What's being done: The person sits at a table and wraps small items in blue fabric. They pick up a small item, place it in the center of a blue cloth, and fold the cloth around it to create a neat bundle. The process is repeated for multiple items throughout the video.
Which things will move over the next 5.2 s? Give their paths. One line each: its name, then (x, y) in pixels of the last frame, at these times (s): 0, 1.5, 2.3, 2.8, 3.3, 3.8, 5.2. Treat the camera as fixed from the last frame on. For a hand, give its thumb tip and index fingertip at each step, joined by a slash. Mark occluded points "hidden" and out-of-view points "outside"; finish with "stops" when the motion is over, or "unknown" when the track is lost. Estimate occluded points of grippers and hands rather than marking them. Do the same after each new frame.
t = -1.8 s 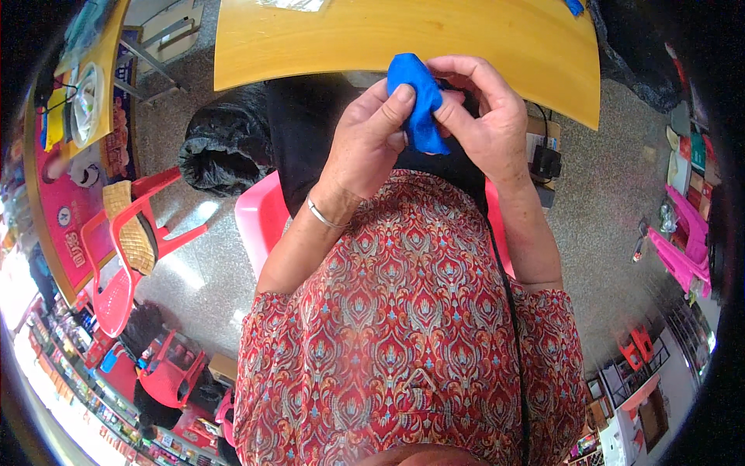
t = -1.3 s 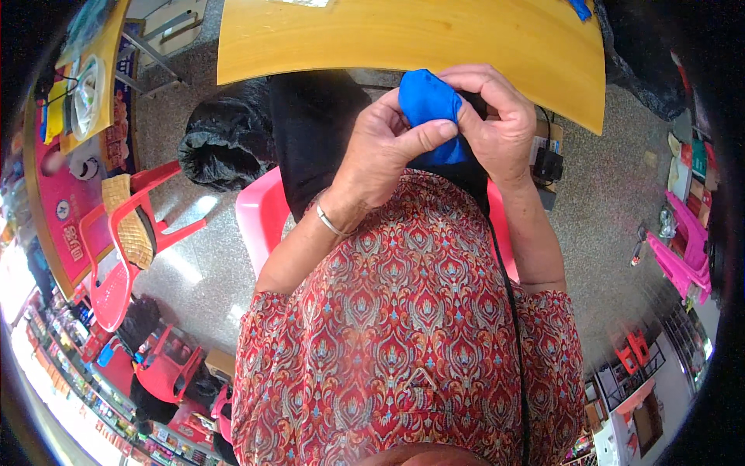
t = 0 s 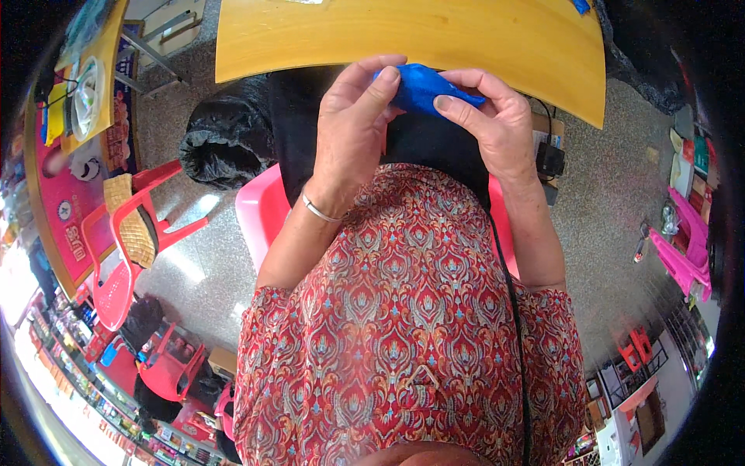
left hand: (389, 71)/(401, 65) (385, 62)/(393, 55) (403, 52)/(409, 41) outside outside outside outside

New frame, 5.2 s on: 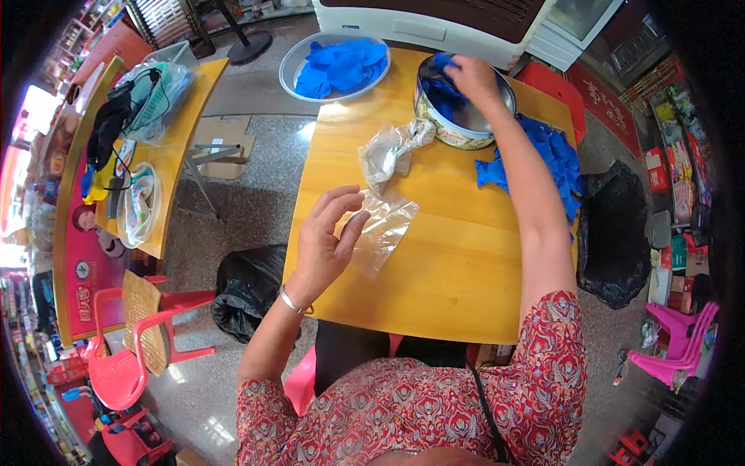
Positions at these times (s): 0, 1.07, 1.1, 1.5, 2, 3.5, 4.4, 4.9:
blue fabric pouch: (443, 63) (470, 280) (477, 280) (476, 280) (436, 291) (442, 305) (437, 308) (437, 316)
blue fabric pouch: hidden (381, 255) (386, 254) (395, 253) (406, 252) stops
left hand: (360, 215)/(358, 201) (385, 242)/(390, 229) (389, 239)/(392, 226) (436, 275)/(430, 251) (422, 286)/(429, 281) (411, 304)/(416, 299) (420, 313)/(416, 305) (422, 317)/(421, 306)
right hand: (445, 67)/(452, 63) (500, 266)/(486, 258) (503, 268)/(491, 258) (487, 273)/(486, 264) (473, 307)/(468, 297) (447, 331)/(447, 315) (459, 311)/(481, 283) (448, 319)/(463, 295)

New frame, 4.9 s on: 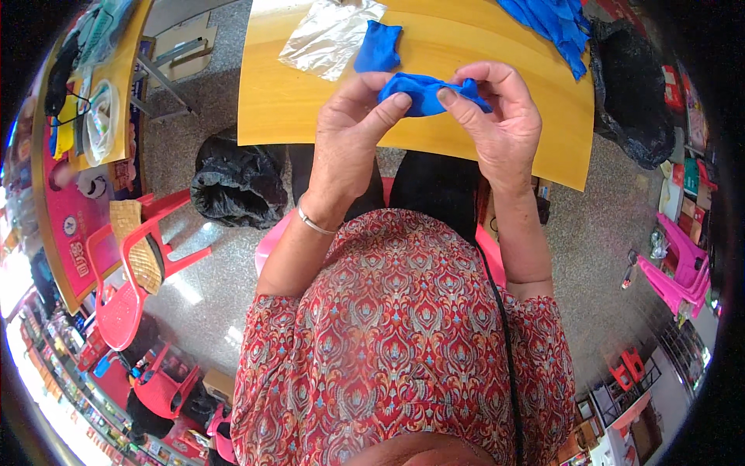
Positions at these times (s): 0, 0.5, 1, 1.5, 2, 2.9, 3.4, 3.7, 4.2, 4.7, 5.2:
blue fabric pouch: (426, 94) (401, 103) (386, 100) (387, 91) (383, 91) (346, 68) (327, 64) (383, 89) (389, 130) (356, 94) (368, 104)
small clear packet of filling: outside outside outside outside outside outside outside (392, 39) (391, 99) (376, 107) (392, 122)
left hand: (405, 96)/(401, 83) (379, 85)/(368, 70) (373, 90)/(380, 76) (383, 103)/(379, 92) (374, 104)/(370, 100) (349, 86)/(345, 83) (334, 77)/(327, 75) (373, 87)/(374, 87) (372, 94)/(377, 91) (340, 89)/(344, 91) (350, 97)/(351, 98)
right hand: (442, 99)/(457, 66) (426, 106)/(427, 92) (411, 107)/(407, 98) (401, 107)/(402, 103) (392, 110)/(397, 105) outside outside (429, 62)/(426, 37) (411, 109)/(427, 58) (410, 115)/(401, 95) (407, 105)/(400, 93)

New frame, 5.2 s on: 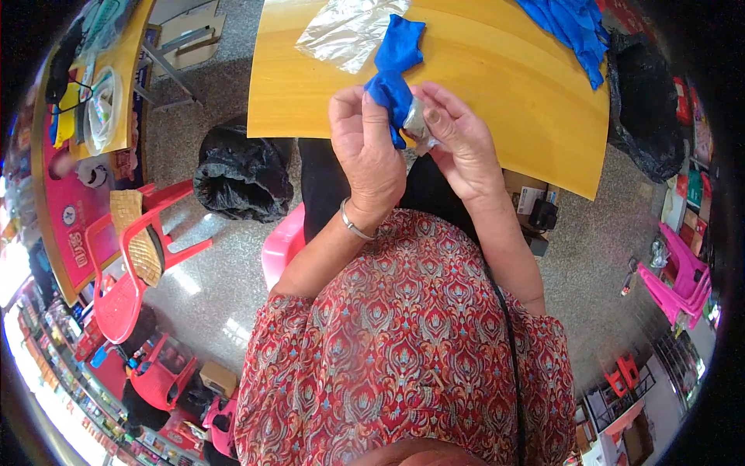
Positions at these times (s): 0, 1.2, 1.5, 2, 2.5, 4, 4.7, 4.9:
blue fabric pouch: (391, 101) (414, 85) (414, 87) (429, 85) (421, 87) (431, 102) (413, 110) (405, 115)
small clear packet of filling: (418, 122) (434, 115) (448, 120) (459, 114) (440, 131) (465, 120) (457, 155) (453, 158)
left hand: (373, 93)/(373, 94) (398, 96)/(394, 89) (401, 98)/(397, 91) (417, 105)/(415, 95) (410, 101)/(409, 96) (435, 132)/(434, 121) (421, 124)/(422, 103) (415, 126)/(421, 100)
right hand: (430, 105)/(421, 91) (417, 122)/(427, 88) (429, 130)/(431, 101) (443, 113)/(451, 98) (429, 133)/(431, 113) (447, 118)/(451, 91) (447, 137)/(441, 110) (442, 143)/(432, 118)

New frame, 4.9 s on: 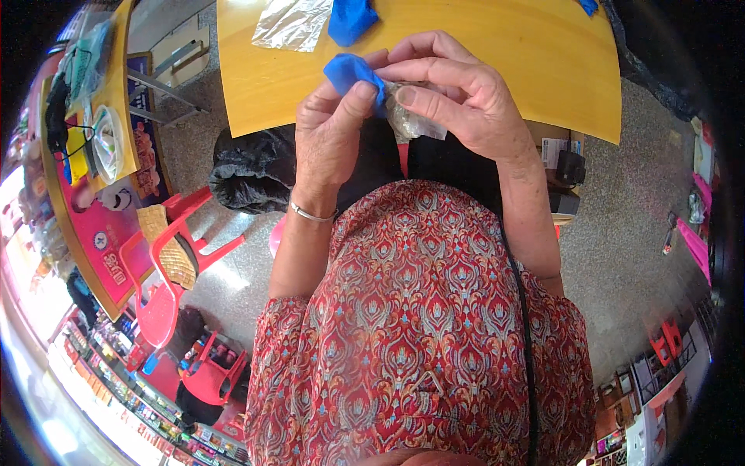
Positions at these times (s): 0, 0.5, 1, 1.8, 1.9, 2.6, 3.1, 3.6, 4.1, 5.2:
blue fabric pouch: (355, 79) (371, 95) (393, 64) (390, 84) (379, 81) (376, 79) (400, 88) (411, 81) (422, 99) (443, 101)
small clear packet of filling: (412, 112) (417, 123) (419, 105) (423, 104) (417, 116) (426, 130) (433, 141) (439, 108) (455, 107) (446, 134)
left hand: (369, 88)/(375, 60) (387, 109)/(392, 47) (398, 98)/(382, 83) (385, 84)/(387, 62) (381, 86)/(389, 65) (352, 86)/(393, 49) (411, 114)/(415, 73) (402, 86)/(396, 80) (417, 116)/(411, 112) (423, 137)/(427, 89)
right hand: (402, 98)/(384, 74) (394, 101)/(380, 71) (403, 68)/(408, 57) (402, 80)/(411, 70) (398, 93)/(404, 77) (394, 111)/(386, 87) (419, 102)/(412, 84) (424, 95)/(421, 72) (433, 101)/(438, 69) (448, 83)/(432, 82)

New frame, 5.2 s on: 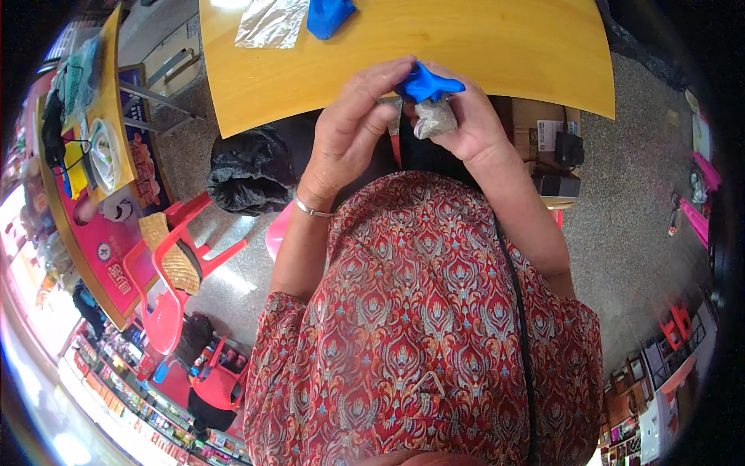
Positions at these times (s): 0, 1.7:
blue fabric pouch: (426, 84) (360, 73)
small clear packet of filling: (433, 118) (403, 95)
left hand: (408, 121)/(407, 72) (342, 83)/(360, 64)
right hand: (431, 65)/(414, 66) (387, 102)/(392, 74)

